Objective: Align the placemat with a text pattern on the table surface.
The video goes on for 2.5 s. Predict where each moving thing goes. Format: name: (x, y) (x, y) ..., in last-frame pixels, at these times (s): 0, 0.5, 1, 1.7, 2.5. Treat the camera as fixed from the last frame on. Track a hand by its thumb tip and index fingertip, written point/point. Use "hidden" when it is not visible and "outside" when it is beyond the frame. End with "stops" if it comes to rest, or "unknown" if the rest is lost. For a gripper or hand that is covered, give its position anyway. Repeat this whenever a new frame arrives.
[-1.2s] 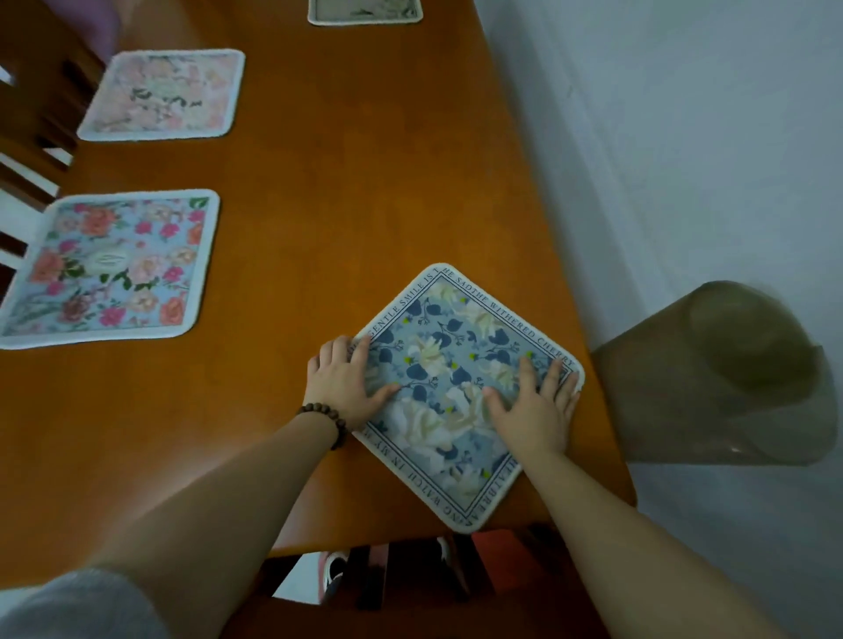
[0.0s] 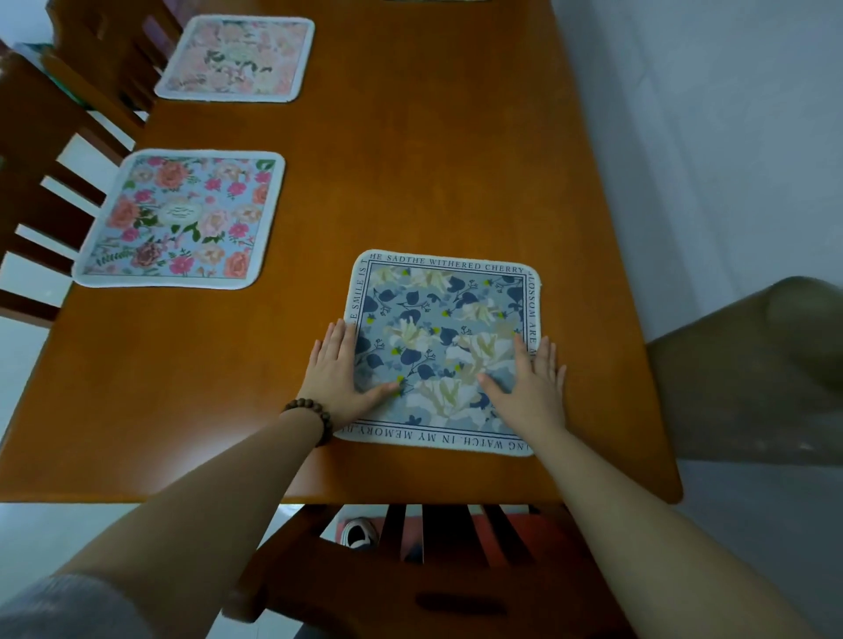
blue floral placemat with text border: (439, 348) (434, 381) (434, 383) (442, 390) (444, 394)
left hand: (401, 383)/(351, 320) (391, 453)/(336, 360) (400, 503)/(370, 387) (402, 506)/(376, 392) (422, 433)/(382, 373)
right hand: (480, 372)/(519, 331) (485, 434)/(536, 363) (481, 498)/(515, 395) (488, 502)/(528, 399) (502, 432)/(542, 383)

